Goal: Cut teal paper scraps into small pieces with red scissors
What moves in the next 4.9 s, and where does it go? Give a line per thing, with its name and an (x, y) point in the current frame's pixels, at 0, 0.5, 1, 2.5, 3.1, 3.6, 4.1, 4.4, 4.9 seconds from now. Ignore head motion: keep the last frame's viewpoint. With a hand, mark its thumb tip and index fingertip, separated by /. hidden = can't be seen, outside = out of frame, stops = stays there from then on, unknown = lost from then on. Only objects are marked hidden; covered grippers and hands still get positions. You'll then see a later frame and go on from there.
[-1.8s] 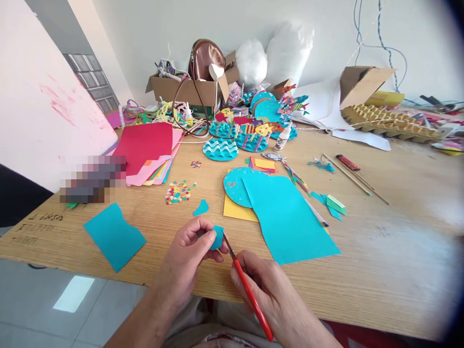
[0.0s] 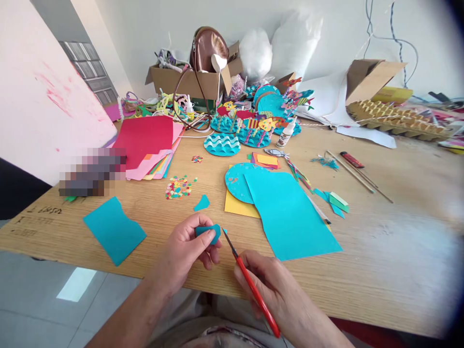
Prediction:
rounded teal paper piece: (210, 233) (209, 232) (212, 232) (212, 233) (212, 234) (204, 231) (210, 234) (216, 245) (220, 250)
left hand: (221, 230)/(214, 237) (218, 233)/(212, 233) (220, 235)/(217, 234) (220, 240)/(217, 237) (219, 240)/(215, 236) (209, 234)/(205, 236) (213, 236)/(205, 245) (219, 237)/(206, 253) (224, 240)/(212, 256)

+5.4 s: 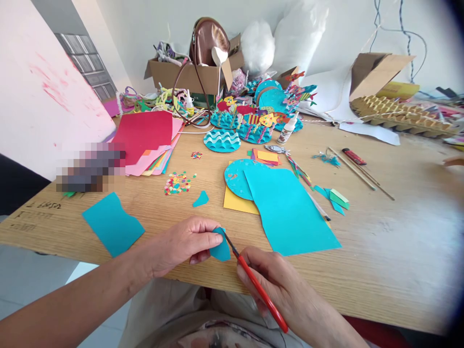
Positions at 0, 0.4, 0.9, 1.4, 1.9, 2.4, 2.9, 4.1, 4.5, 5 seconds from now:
rounded teal paper piece: (221, 246) (222, 248) (220, 247) (219, 245) (216, 243) (214, 242) (217, 246) (217, 247) (216, 247) (211, 237)
left hand: (226, 239)/(213, 251) (226, 238)/(214, 251) (225, 239)/(214, 252) (225, 238)/(213, 250) (223, 235)/(214, 241) (221, 233)/(215, 239) (225, 236)/(218, 242) (224, 239)/(219, 244) (224, 238)/(217, 243) (215, 230)/(212, 233)

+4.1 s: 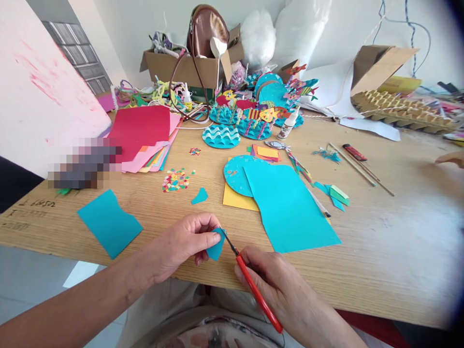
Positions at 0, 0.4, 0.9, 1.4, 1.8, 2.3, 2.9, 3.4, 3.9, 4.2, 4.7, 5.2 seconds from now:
red-handled scissors: (249, 279) (249, 275) (253, 277) (250, 251) (250, 245) (257, 284) (253, 281) (253, 282) (250, 277) (262, 267) (278, 264) (284, 262)
rounded teal paper piece: (216, 245) (215, 245) (210, 235) (220, 241) (222, 247) (215, 232) (215, 234) (215, 235) (211, 234) (188, 221) hidden hidden
left hand: (223, 237)/(218, 242) (223, 236)/(217, 241) (214, 228)/(212, 230) (219, 240)/(214, 236) (229, 251)/(227, 253) (221, 233)/(219, 238) (224, 235)/(221, 241) (223, 237)/(223, 241) (217, 236)/(217, 236) (193, 225)/(197, 221) (194, 218)/(196, 221) (207, 221)/(204, 226)
right hand: (238, 261)/(255, 287) (239, 262)/(251, 287) (238, 257)/(253, 284) (228, 254)/(238, 255) (223, 249)/(239, 247) (242, 263)/(256, 287) (239, 261)/(254, 285) (240, 262)/(255, 287) (241, 258)/(250, 284) (256, 257)/(263, 273) (276, 260)/(281, 273) (281, 259)/(283, 267)

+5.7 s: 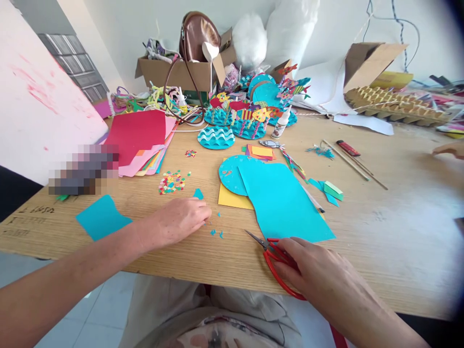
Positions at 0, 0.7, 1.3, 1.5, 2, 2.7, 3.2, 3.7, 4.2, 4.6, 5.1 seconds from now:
red-handled scissors: (276, 256) (265, 241) (261, 248) stops
tiny teal paper clippings: (218, 233) (218, 233) (218, 233) (218, 233) (218, 233) (218, 233) (218, 233) (218, 233) (218, 233) (218, 233) (219, 243)
left hand: (203, 219)/(200, 225) (209, 221)/(220, 216) (199, 217)/(200, 222) (199, 225)/(203, 231) (223, 336)/outside (211, 309)/(224, 326) (199, 285)/(212, 296) (177, 256)/(190, 255) (182, 266)/(196, 272) (196, 292)/(205, 306) (211, 281)/(225, 294)
right hand: (276, 257)/(274, 257) (268, 241)/(271, 243) (253, 226)/(248, 232) (231, 214)/(225, 218) (224, 210)/(224, 218) (223, 213)/(224, 217) (223, 211)/(225, 217) (233, 246)/(214, 235) (220, 241)/(210, 238) (229, 234)/(218, 223) (230, 249)/(218, 231)

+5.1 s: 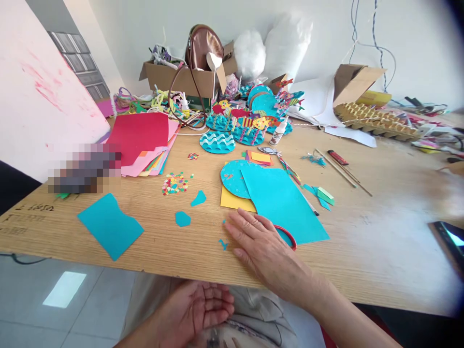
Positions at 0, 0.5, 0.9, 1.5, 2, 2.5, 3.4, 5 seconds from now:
tiny teal paper clippings: (223, 243) (221, 250) (218, 256) (218, 261) (216, 275) (205, 288) hidden hidden
left hand: (213, 280)/(227, 293) (219, 268)/(233, 277) (220, 266)/(231, 256) (216, 264)/(227, 250) (213, 265)/(226, 252) (210, 271)/(219, 251) (149, 208)/(170, 196) (182, 164)/(185, 161)
right hand: (234, 247)/(222, 231) (231, 264)/(218, 246) (231, 279)/(216, 255) (227, 282)/(215, 255) (230, 298)/(215, 265) (226, 307)/(210, 276) (272, 254)/(255, 224) (270, 225)/(258, 210)

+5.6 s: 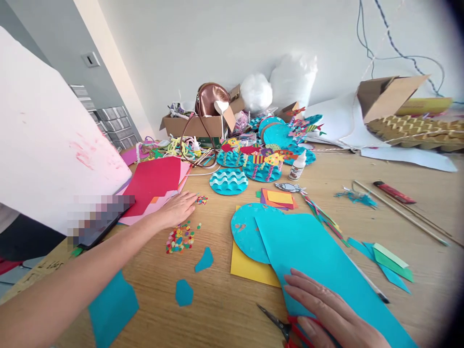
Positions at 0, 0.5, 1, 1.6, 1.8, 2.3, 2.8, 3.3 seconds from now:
red-handled scissors: (294, 335) (294, 335) (294, 335) (303, 347) (302, 347) outside outside (274, 347)
tapered teal paper scrap: (205, 260) (205, 260) (205, 260) (205, 260) (205, 260) (206, 258) (207, 253) (236, 332)
left hand: (193, 206)/(198, 199) (196, 199)/(202, 197) (179, 283)/(190, 278) (173, 294)/(180, 297) (179, 289)/(187, 285) (198, 264)/(208, 260) (205, 265)/(211, 260) (243, 327)/(228, 325)

